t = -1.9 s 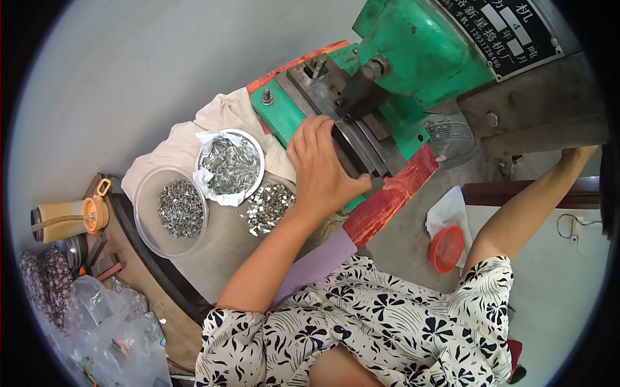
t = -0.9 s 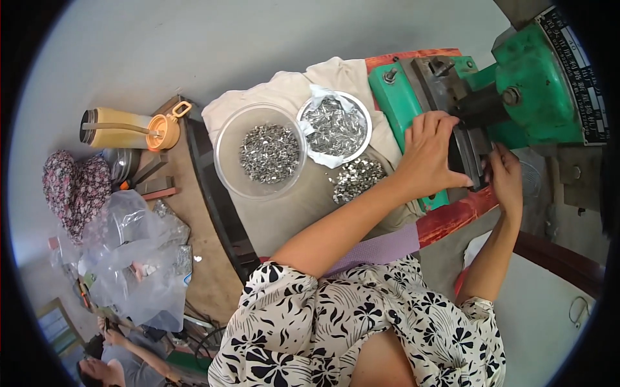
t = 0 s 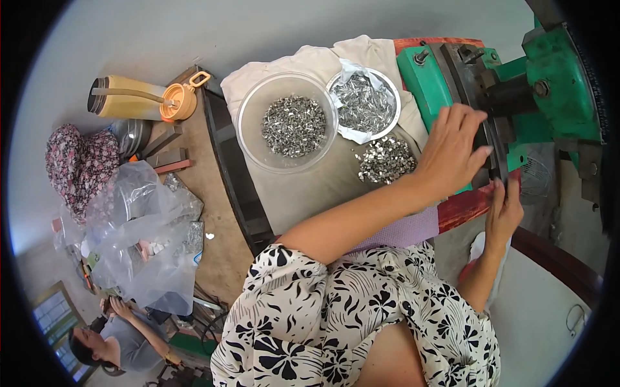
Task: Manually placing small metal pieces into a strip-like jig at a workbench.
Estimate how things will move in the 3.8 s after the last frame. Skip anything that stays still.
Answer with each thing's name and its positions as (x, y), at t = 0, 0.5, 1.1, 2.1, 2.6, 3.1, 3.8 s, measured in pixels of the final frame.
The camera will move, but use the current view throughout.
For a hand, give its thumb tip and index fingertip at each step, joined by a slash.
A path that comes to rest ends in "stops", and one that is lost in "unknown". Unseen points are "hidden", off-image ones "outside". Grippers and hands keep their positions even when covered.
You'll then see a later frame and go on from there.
slotted metal jig strip: (482, 155) (420, 150) (345, 158) (368, 223) stops
plain dark metal bar: (480, 155) (419, 158) (414, 214) (440, 205) stops
left hand: (485, 154)/(481, 119) (390, 158)/(399, 140) (308, 182)/(317, 162) (346, 219)/(356, 202) (348, 199)/(348, 192) (347, 205)/(345, 198) (340, 228)/(340, 220)
right hand: (497, 181)/(500, 184) (440, 166)/(452, 138) (433, 199)/(431, 197) (387, 206)/(380, 185) (373, 199)/(372, 191) (382, 208)/(382, 201) (373, 211)/(377, 204)

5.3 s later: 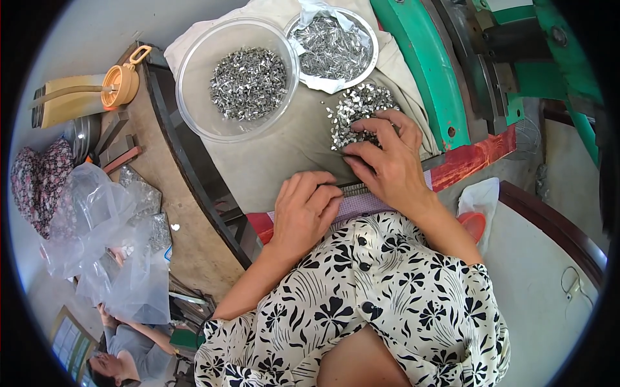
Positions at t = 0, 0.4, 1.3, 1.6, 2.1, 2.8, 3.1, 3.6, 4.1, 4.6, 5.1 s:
left hand: (336, 202)/(334, 193) (335, 204)/(332, 193) (328, 163)/(327, 154) (330, 158)/(329, 151) (332, 160)/(329, 154) (332, 159)/(330, 153) (335, 156)/(333, 150) (318, 174)/(315, 169) (320, 168)/(317, 163) (333, 200)/(333, 193) (341, 200)/(341, 190)
right hand: (353, 162)/(352, 154) (362, 168)/(360, 161) (362, 172)/(362, 164) (362, 172)/(362, 163) (362, 183)/(366, 177) (358, 160)/(355, 152) (361, 164)/(363, 155) (366, 171)/(366, 163) (370, 192)/(370, 183) (374, 166)/(375, 158) (374, 188)/(373, 179)

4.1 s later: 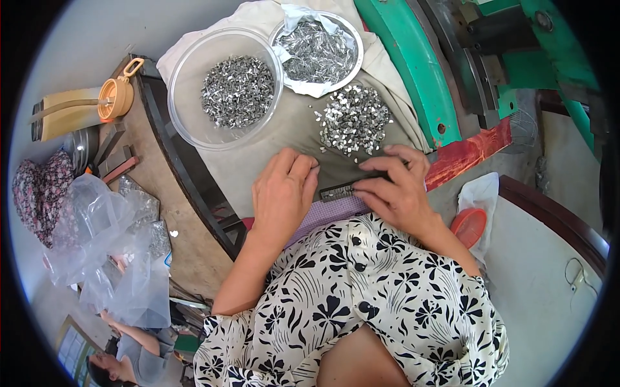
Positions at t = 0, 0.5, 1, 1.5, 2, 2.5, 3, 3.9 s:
left hand: (312, 171)/(309, 166) (326, 203)/(325, 196) (334, 202)/(334, 192) (341, 200)/(341, 193) (334, 205)/(330, 190) (314, 157)/(312, 149) (302, 160)/(301, 153) (315, 152)/(313, 147)
right hand: (363, 193)/(362, 185) (366, 167)/(366, 160) (367, 189)/(365, 180) (357, 163)/(358, 156) (354, 199)/(354, 193) (350, 159)/(349, 150) (333, 158)/(333, 150) (373, 193)/(374, 187)

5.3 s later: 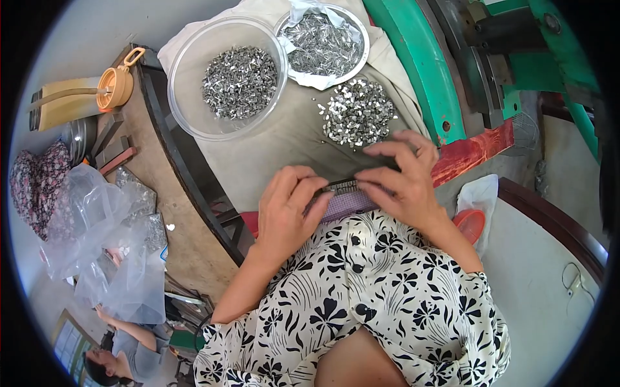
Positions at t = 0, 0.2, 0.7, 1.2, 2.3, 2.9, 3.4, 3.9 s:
left hand: (320, 193)/(318, 181) (310, 165)/(306, 156) (316, 149)/(314, 142) (314, 151)/(312, 147) (311, 157)/(308, 152) (313, 157)/(311, 151) (311, 159)/(308, 154) (307, 159)/(305, 154)
right hand: (365, 184)/(364, 177) (365, 162)/(365, 154) (366, 163)/(372, 160) (371, 163)/(368, 155) (369, 189)/(372, 183) (374, 187)/(373, 182) (370, 162)/(369, 156) (368, 166)/(366, 161)

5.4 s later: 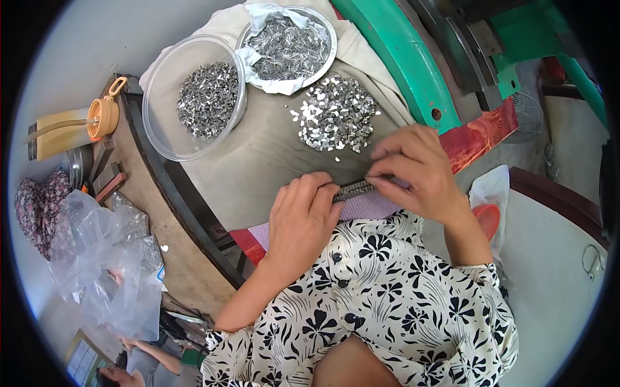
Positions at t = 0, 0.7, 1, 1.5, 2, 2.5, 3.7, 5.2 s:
slotted metal jig strip: (352, 190) (352, 190) (352, 190) (352, 190) (333, 202) (346, 198) (338, 201) (332, 205)
left hand: (336, 208)/(333, 190) (331, 208)/(331, 202) (313, 185)/(312, 178) (315, 186)/(313, 179) (308, 208)/(302, 201) (332, 212)/(330, 205) (320, 219)/(319, 207) (305, 227)/(295, 211)
right hand: (374, 183)/(377, 172) (349, 163)/(349, 156) (370, 186)/(377, 177) (373, 199)/(369, 191) (369, 203)/(365, 196) (368, 207)/(363, 201) (362, 206)/(356, 199) (378, 202)/(374, 187)

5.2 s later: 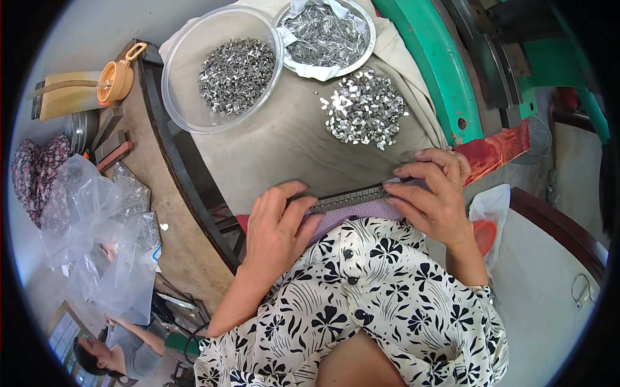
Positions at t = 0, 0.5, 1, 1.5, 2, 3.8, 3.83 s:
slotted metal jig strip: (349, 199) (347, 199) (342, 196) (334, 177) stops
left hand: (315, 219)/(308, 202) (313, 220)/(305, 201) (307, 215)/(303, 198) (300, 199)/(295, 180) (303, 200)/(297, 181) (296, 87)/(294, 62) (297, 76)/(294, 49)
right hand: (392, 202)/(390, 187) (391, 203)/(390, 195) (384, 197)/(382, 180) (380, 184)/(377, 173) (383, 157)/(377, 143) (330, 48)/(331, 45) (328, 44)/(328, 43)

